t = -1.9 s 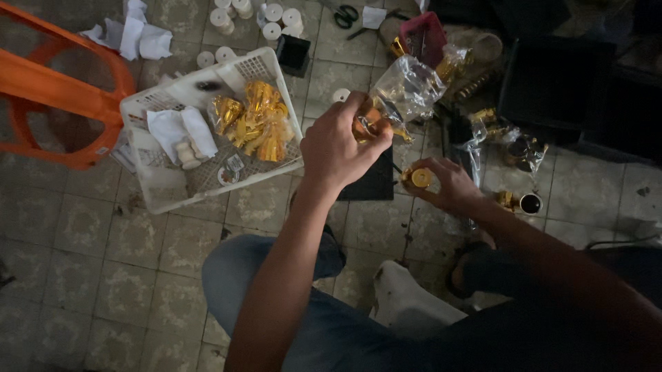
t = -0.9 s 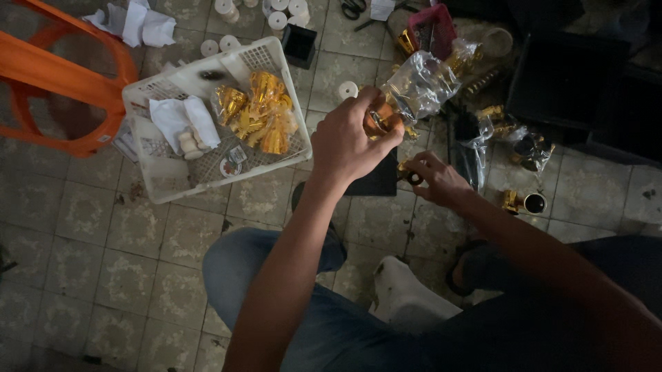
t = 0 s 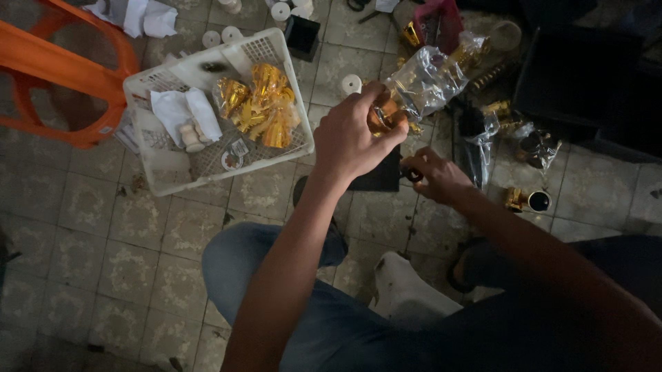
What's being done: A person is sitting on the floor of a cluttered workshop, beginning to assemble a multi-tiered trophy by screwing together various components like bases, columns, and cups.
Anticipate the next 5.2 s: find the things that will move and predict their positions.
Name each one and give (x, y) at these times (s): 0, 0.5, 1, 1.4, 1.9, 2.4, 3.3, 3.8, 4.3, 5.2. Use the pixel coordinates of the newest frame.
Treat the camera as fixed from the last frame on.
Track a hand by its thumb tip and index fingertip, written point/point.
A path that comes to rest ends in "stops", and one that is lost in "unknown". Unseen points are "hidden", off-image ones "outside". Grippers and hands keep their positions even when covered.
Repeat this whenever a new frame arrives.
gold trophy cup piece: (411, 172) (411, 173) (412, 167) hidden hidden hidden (385, 144) stops
gold trophy cup piece: hidden hidden hidden hidden hidden hidden (436, 149) (416, 159) (409, 173) (408, 178)
stack of gold cups in clear plastic bag: (408, 95) (411, 93) (411, 96) (413, 118) (421, 139) (421, 139) (378, 100) (378, 176) (384, 195) (386, 202)
left hand: (413, 127)/(390, 100) (414, 130)/(393, 102) (416, 130)/(394, 107) (412, 148)/(396, 129) (417, 165)/(406, 139) (415, 164)/(407, 131) (388, 136)/(365, 118) (378, 158)/(379, 171) (384, 177)/(393, 188) (385, 189)/(391, 199)
right hand: (415, 187)/(403, 166) (417, 190)/(404, 172) (416, 184)/(405, 162) (456, 110)/(454, 98) (442, 136)/(435, 141) (431, 147)/(423, 127) (449, 140)/(430, 144) (403, 176)/(412, 158) (400, 188)/(405, 168) (399, 193)/(402, 172)

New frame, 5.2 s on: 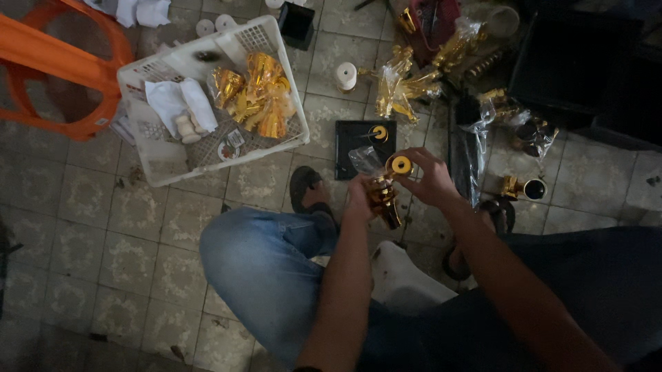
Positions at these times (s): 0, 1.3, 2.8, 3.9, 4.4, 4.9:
gold trophy cup piece: (400, 165) (405, 166) (399, 164) hidden (379, 169) (379, 169)
gold trophy cup piece: hidden hidden hidden (353, 151) (365, 140) (339, 162)
stack of gold cups in clear plastic bag: (380, 190) (367, 173) (374, 189) (335, 144) (328, 192) hidden
left hand: (378, 177)/(385, 187) (363, 154)/(369, 143) (373, 178)/(378, 184) (330, 119)/(327, 120) (335, 162)/(329, 161) (343, 171)/(348, 170)
right hand: (392, 181)/(394, 159) (400, 179)/(404, 155) (399, 182)/(398, 156) (369, 163)/(367, 150) (365, 154)/(380, 131) (334, 175)/(332, 157)

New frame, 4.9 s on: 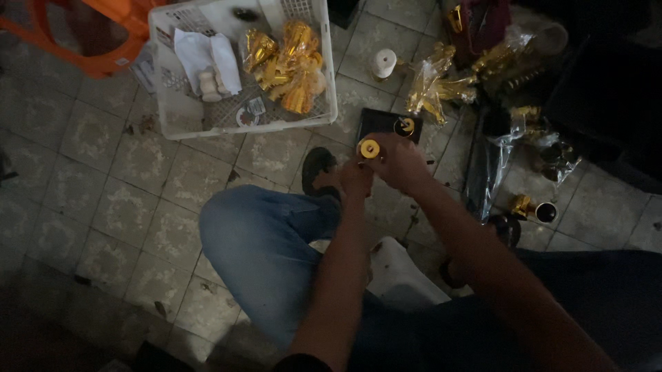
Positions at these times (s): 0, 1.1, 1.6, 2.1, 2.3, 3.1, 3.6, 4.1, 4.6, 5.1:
black square trophy base with rods: (389, 129) (389, 129) (389, 129) (389, 129) (389, 129) (389, 129) (389, 129) (389, 129) (389, 129) (401, 141)
gold trophy cup piece: hidden hidden (424, 93) (418, 80) (383, 89) (388, 122) (389, 122) (390, 126) (382, 125) (378, 122)
left hand: (365, 160)/(371, 160) (317, 141)/(317, 137) (383, 127)/(389, 127) (386, 142)/(389, 131) (385, 125)/(389, 116) (394, 131)/(393, 114) (395, 129)/(387, 109) (406, 132)/(375, 110) (403, 123)/(381, 113) (398, 117)/(373, 110)
right hand: (361, 161)/(363, 143) (374, 162)/(382, 144) (435, 101)/(439, 93) (423, 96)/(431, 67) (389, 103)/(390, 74) (392, 134)/(384, 117) (393, 135)/(382, 117) (394, 137)/(384, 117) (394, 128)/(386, 118) (400, 126)/(399, 120)

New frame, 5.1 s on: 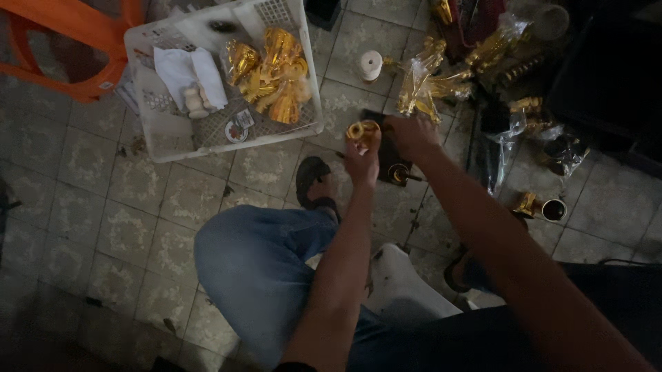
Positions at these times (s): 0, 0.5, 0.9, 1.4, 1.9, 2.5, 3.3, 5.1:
gold trophy cup piece: (361, 133) (366, 129) (384, 116) (387, 127) (391, 126) (391, 126) (380, 120) (380, 120)
white turned trophy column: (370, 65) (370, 65) (370, 65) (370, 65) (370, 65) (370, 65) (370, 65) (417, 92)
left hand: (380, 128)/(355, 121) (387, 128)/(359, 117) (408, 121)/(375, 100) (406, 136)/(394, 112) (408, 136)/(397, 116) (406, 136)/(375, 112) (423, 161)/(409, 146) (429, 96)/(403, 85)
right hand: (385, 134)/(384, 128) (402, 138)/(407, 129) (407, 133)/(415, 128) (386, 145)/(387, 118) (388, 141)/(388, 117) (390, 139)/(388, 118) (546, 103)/(544, 101) (455, 96)/(444, 84)

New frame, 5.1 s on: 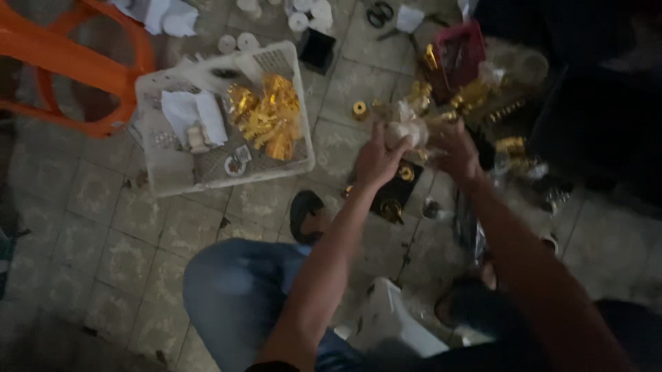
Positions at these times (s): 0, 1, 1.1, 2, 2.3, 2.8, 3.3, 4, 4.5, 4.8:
stack of gold cups in clear plastic bag: hidden (430, 212) (430, 209) (399, 207) (413, 201) (441, 222) (445, 226) hidden hidden hidden
white turned trophy column: (405, 133) (462, 162) (463, 159) (414, 178) stops
left hand: (413, 141)/(391, 128) (448, 177)/(448, 170) (444, 176)/(444, 171) (394, 210)/(408, 200) (393, 225)/(405, 214) (390, 236)/(399, 217) (382, 241)/(390, 225) (294, 66)/(279, 48) (269, 27)/(257, 33) outside
right hand: (441, 138)/(431, 126) (450, 160)/(462, 150) (445, 165)/(461, 151) (399, 192)/(407, 162) (417, 212)/(429, 186) (436, 228)/(440, 223) (440, 213)/(453, 201) (380, 164)/(386, 151) (311, 95)/(309, 70) (283, 100)/(287, 76)

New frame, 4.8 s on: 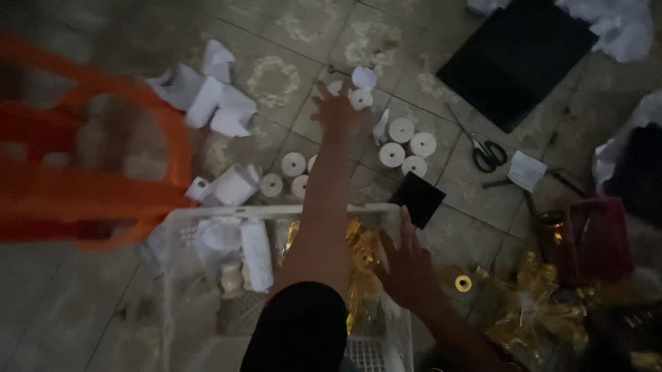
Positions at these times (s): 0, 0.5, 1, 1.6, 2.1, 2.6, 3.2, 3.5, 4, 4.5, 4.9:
white turned trophy column: (360, 100) (360, 100) (352, 109) (505, 121) outside outside outside outside outside outside outside
white turned trophy column: (335, 91) hidden hidden (435, 171) outside outside outside outside outside outside hidden
white turned trophy column: (340, 87) (340, 87) (375, 90) (457, 97) outside outside outside outside outside outside outside
left hand: (377, 116)/(349, 84) (377, 119)/(357, 87) (363, 125)/(345, 95) (508, 125)/(453, 87) outside/(595, 356) outside outside outside outside outside outside
right hand: (372, 269)/(380, 235) (364, 263)/(378, 235) (368, 264)/(377, 237) (500, 192)/(508, 135) outside outside outside outside outside outside outside

